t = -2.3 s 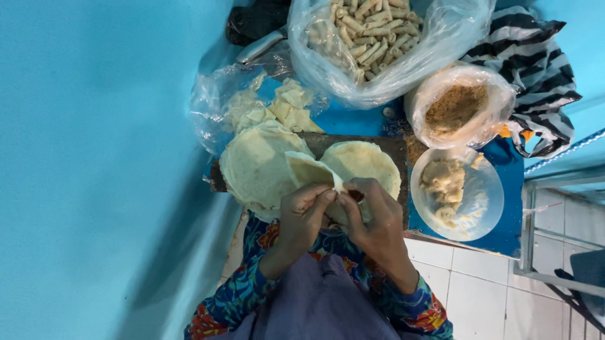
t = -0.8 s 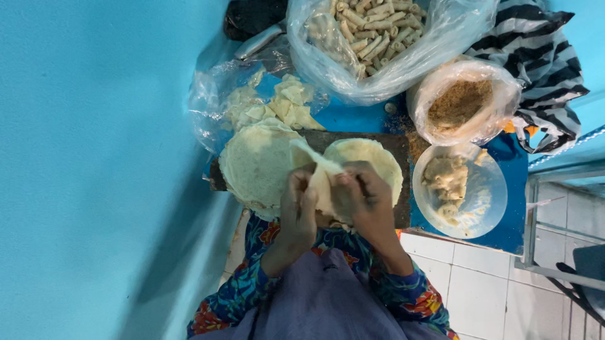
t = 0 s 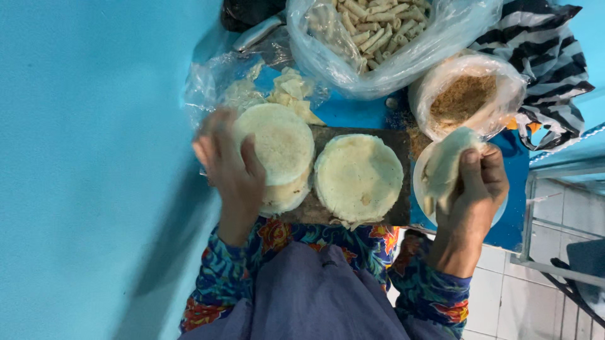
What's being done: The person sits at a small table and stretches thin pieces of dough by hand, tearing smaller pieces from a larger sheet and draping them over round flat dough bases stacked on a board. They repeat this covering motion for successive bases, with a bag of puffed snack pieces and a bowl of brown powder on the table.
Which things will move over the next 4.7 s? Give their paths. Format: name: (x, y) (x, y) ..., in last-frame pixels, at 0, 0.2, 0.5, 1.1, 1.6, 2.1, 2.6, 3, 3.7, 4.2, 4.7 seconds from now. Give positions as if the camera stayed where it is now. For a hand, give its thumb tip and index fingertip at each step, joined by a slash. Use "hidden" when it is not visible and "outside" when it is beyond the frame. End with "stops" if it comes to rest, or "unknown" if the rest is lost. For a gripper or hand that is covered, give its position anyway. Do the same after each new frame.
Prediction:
thin round dough sheet: (447, 168) (348, 177) (331, 191) (349, 190) (354, 188) (356, 190) (387, 204) (363, 195) (353, 187) (363, 185) (357, 193)
left hand: (247, 138)/(234, 116) (287, 153)/(336, 131) (297, 166)/(339, 160) (291, 166)/(346, 165) (324, 175)/(335, 168) (334, 178)/(346, 173) (335, 188)/(327, 162) (332, 190)/(342, 174) (357, 212)/(338, 170) (355, 209)/(361, 189) (341, 194)/(345, 178)
right hand: (471, 147)/(466, 143) (373, 180)/(370, 160) (376, 167)/(381, 143) (387, 171)/(387, 168) (404, 173)/(399, 173) (387, 180)/(383, 178) (436, 201)/(411, 182) (409, 189)/(396, 160) (360, 213)/(374, 200) (360, 206)/(373, 196) (381, 190)/(384, 183)

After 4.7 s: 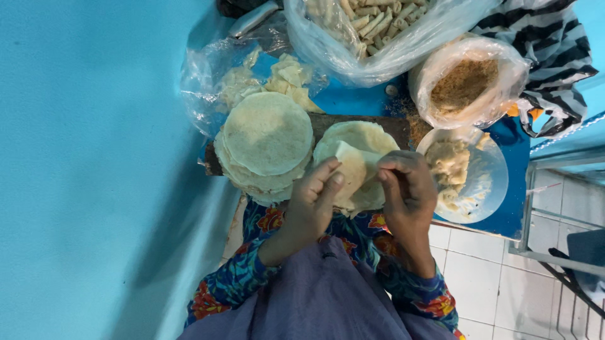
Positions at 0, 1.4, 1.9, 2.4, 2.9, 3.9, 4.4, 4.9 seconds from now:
thin round dough sheet: (355, 173) (351, 178) (350, 185) (343, 177) (350, 186) (322, 180) (375, 176) (357, 171)
torn piece of thin dough: hidden hidden hidden hidden hidden (424, 187) (429, 206) (386, 207)
left hand: (339, 175)/(343, 159) (350, 187)/(347, 164) (338, 185)/(332, 163) (337, 170)/(331, 158) (337, 178)/(338, 169) (324, 169)/(331, 168) (361, 170)/(371, 149) (353, 141)/(349, 135)
right hand: (379, 168)/(382, 161) (374, 178)/(376, 170) (374, 178)/(379, 178) (367, 180)/(366, 171) (373, 179)/(377, 176) (451, 160)/(433, 153) (419, 171)/(416, 169) (380, 176)/(382, 175)

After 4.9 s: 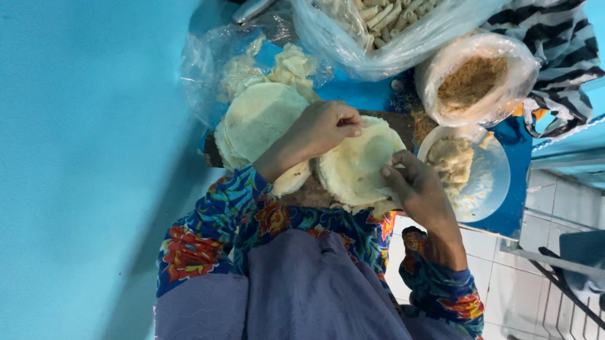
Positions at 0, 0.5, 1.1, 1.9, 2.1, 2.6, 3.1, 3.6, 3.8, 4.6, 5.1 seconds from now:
thin round dough sheet: (361, 164) (362, 198) stops
torn piece of thin dough: (389, 203) (443, 190) (416, 166) (385, 155) (375, 157) (374, 145) (371, 155) (380, 157) (390, 156) (375, 151) (368, 172)
left hand: (358, 134)/(354, 127) (395, 171)/(402, 136) (384, 153)/(387, 141) (386, 157)/(398, 144) (365, 139)/(388, 152) (371, 147)/(383, 137) (373, 146)/(382, 122) (372, 144)/(381, 134) (378, 139)/(385, 139) (346, 139)/(339, 126) (344, 150)/(347, 143)
right hand: (385, 171)/(387, 170) (454, 162)/(442, 144) (439, 155)/(442, 122) (411, 166)/(411, 122) (434, 143)/(449, 103) (388, 174)/(387, 150) (389, 167)/(387, 143) (400, 160)/(411, 137) (449, 162)/(431, 118) (408, 151)/(406, 140) (391, 172)/(385, 158)

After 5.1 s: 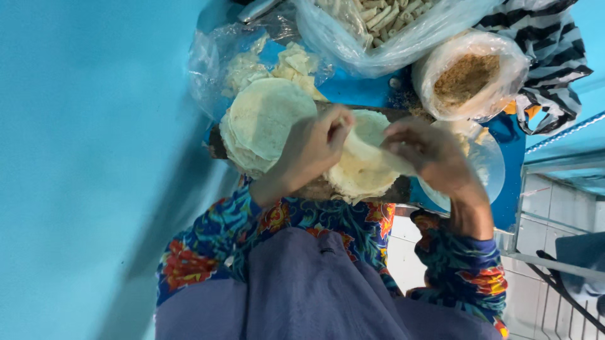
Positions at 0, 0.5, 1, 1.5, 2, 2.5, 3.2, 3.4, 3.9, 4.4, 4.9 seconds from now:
torn piece of thin dough: (371, 148) (363, 160) (356, 156) (372, 129) (362, 159) (362, 162) (376, 154) (384, 143) (369, 148) (361, 160) (360, 161)
left hand: (348, 125)/(351, 118) (338, 134)/(336, 122) (342, 136)/(348, 134) (353, 120)/(352, 115) (337, 174)/(338, 167) (328, 177)/(336, 169) (357, 150)/(348, 150) (366, 143)/(363, 136) (340, 155)/(351, 153) (333, 169)/(337, 165) (327, 169)/(336, 162)
right hand: (393, 149)/(387, 135) (370, 171)/(368, 154) (357, 187)/(360, 149) (398, 127)/(397, 124) (392, 173)/(387, 165) (392, 180)/(386, 173) (408, 143)/(406, 138) (419, 132)/(419, 129) (401, 156)/(399, 152) (389, 183)/(382, 174) (384, 186)/(378, 178)

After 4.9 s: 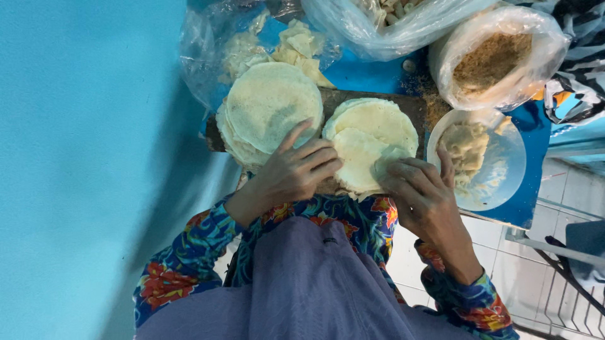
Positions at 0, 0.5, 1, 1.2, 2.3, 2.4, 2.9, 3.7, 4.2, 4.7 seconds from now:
thin round dough sheet: (274, 107) (274, 107) (273, 100) (275, 82) (367, 148) (368, 148) (367, 151) (367, 159) (365, 143) (372, 156)
left hand: (328, 170)/(338, 163) (327, 171)/(332, 145) (263, 130)/(265, 124) (238, 88)/(241, 83) (342, 153)/(353, 147) (351, 168)/(355, 149) (355, 153)/(359, 147) (362, 167)/(358, 145) (364, 156)/(374, 133) (376, 155)/(372, 141)
right hand: (392, 190)/(385, 181) (404, 177)/(398, 163) (407, 166)/(402, 157) (408, 149)/(413, 123) (359, 174)/(373, 162) (360, 174)/(374, 157) (377, 160)/(385, 153) (387, 158)/(391, 155) (365, 174)/(389, 148) (390, 147)/(386, 142)

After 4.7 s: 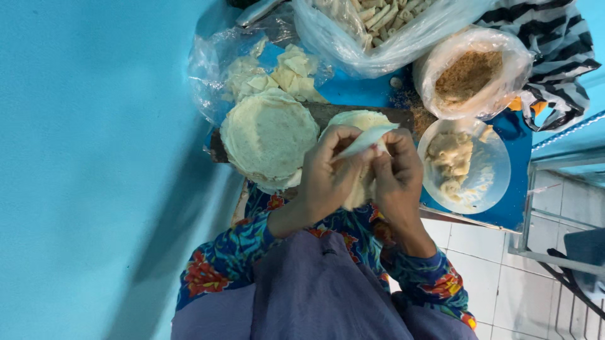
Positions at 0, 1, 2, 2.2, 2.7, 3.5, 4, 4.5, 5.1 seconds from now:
thin round dough sheet: (364, 161) (422, 134) (351, 194) (340, 228) (350, 248) (373, 181) (387, 124) (364, 158) (361, 154)
left hand: (365, 153)/(361, 142) (342, 169)/(329, 104) (372, 199)/(376, 190) (364, 231)/(370, 227) (360, 236)/(367, 241) (364, 162)/(362, 161) (365, 122)/(354, 139) (334, 171)/(331, 156) (332, 172)/(327, 158)
right hand: (378, 149)/(375, 144) (451, 119)/(442, 99) (385, 157)/(387, 155) (385, 136)/(386, 134) (349, 83)/(331, 51) (390, 152)/(386, 145) (427, 131)/(425, 116) (367, 122)/(366, 122) (353, 117)/(352, 110)

